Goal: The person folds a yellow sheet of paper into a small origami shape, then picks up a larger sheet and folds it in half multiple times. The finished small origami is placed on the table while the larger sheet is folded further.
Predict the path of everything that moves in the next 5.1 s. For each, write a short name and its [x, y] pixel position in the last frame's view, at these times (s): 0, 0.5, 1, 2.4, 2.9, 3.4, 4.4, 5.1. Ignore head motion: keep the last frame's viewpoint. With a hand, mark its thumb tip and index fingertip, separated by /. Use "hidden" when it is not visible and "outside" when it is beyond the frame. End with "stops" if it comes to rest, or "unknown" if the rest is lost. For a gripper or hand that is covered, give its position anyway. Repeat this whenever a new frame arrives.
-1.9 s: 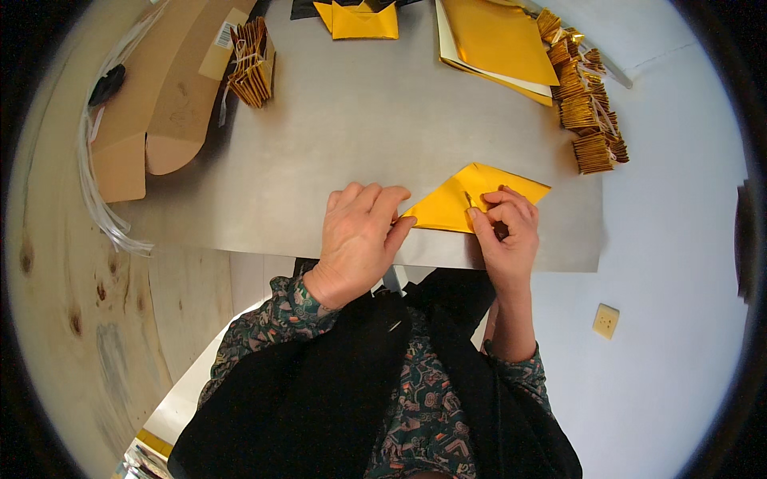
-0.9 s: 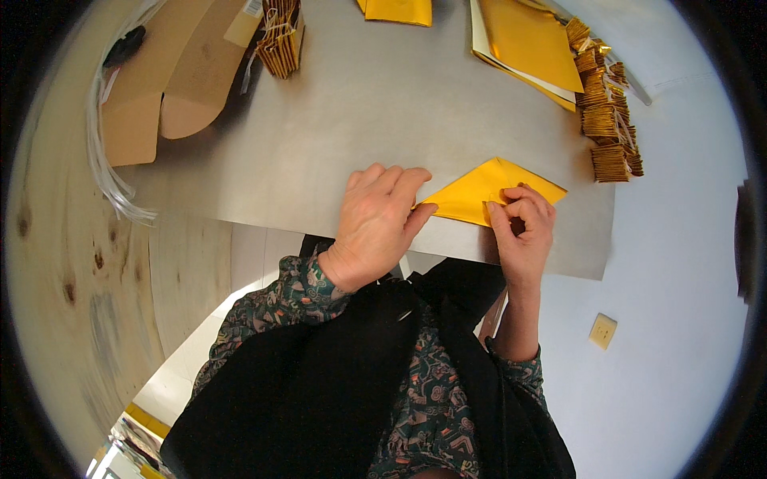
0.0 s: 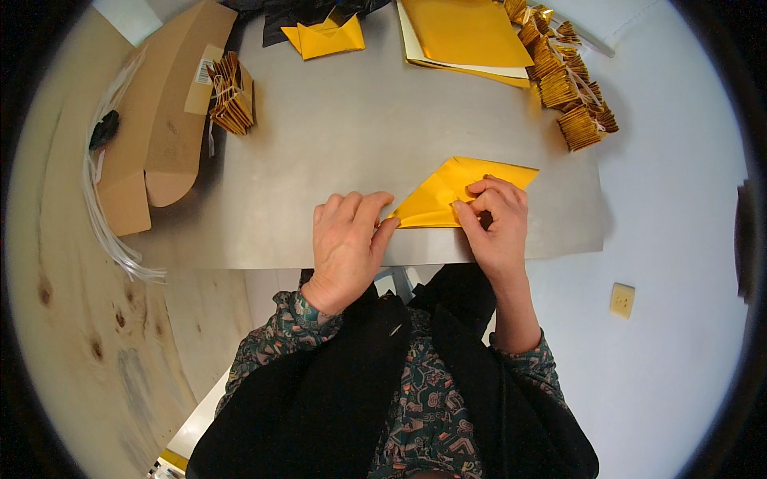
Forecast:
folded golden-yellow paper sheet: [458, 193] [458, 193] [460, 192] [465, 196] [466, 190] [443, 216] [446, 180] [447, 183]
left hand: [391, 221]/[393, 199] [389, 224]/[412, 205] [394, 223]/[429, 211] [388, 226]/[428, 216] [388, 218]/[427, 217] [384, 261]/[402, 228] [435, 204]/[433, 161] [435, 215]/[430, 159]
right hand: [459, 205]/[474, 212] [456, 205]/[473, 212] [457, 206]/[475, 204] [482, 269]/[476, 238] [549, 182]/[566, 154] [466, 264]/[474, 223] [481, 175]/[478, 152] [466, 243]/[473, 210]

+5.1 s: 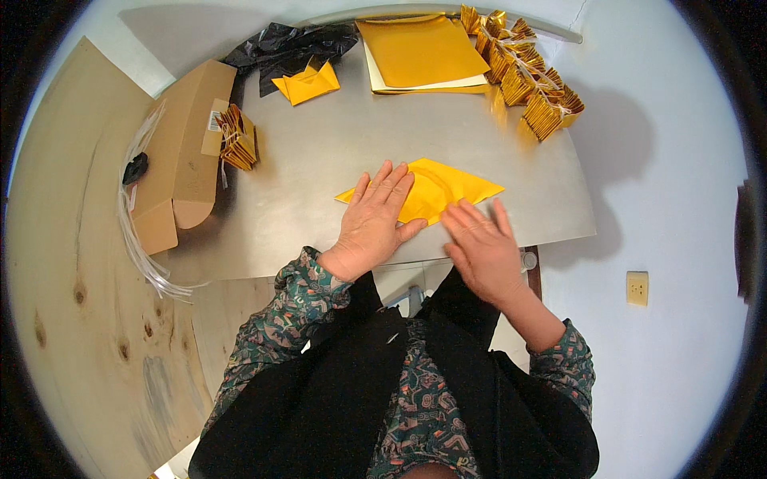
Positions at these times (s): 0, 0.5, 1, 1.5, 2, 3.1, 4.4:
left hand: [420, 223]/[408, 174] [424, 221]/[411, 172] [424, 223]/[412, 175] [379, 239]/[375, 191] [344, 248]/[341, 201] [363, 229]/[363, 197] [405, 264]/[399, 222]
right hand: [450, 244]/[451, 212] [432, 197]/[429, 170] [426, 190]/[420, 162] unknown

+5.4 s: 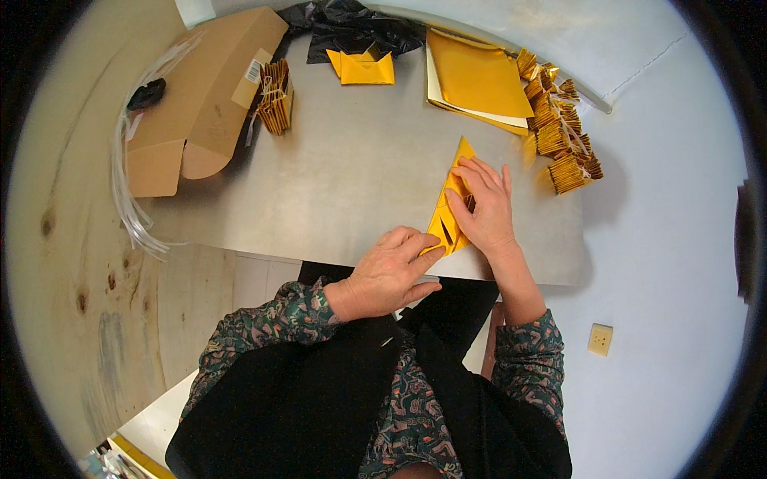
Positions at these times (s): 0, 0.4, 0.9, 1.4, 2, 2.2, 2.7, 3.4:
left hand: [434, 287]/[442, 249] [431, 286]/[442, 250] [430, 285]/[442, 249] [426, 201]/[438, 184] [433, 200]/[442, 180] [430, 200]/[440, 179] [429, 198]/[438, 177] [431, 200]/[448, 170]
right hand: [450, 193]/[456, 171] [448, 195]/[455, 172] [448, 195]/[454, 172] [445, 195]/[453, 171] [441, 210]/[451, 171] [437, 218]/[454, 175] [437, 288]/[447, 244] [448, 207]/[465, 177]

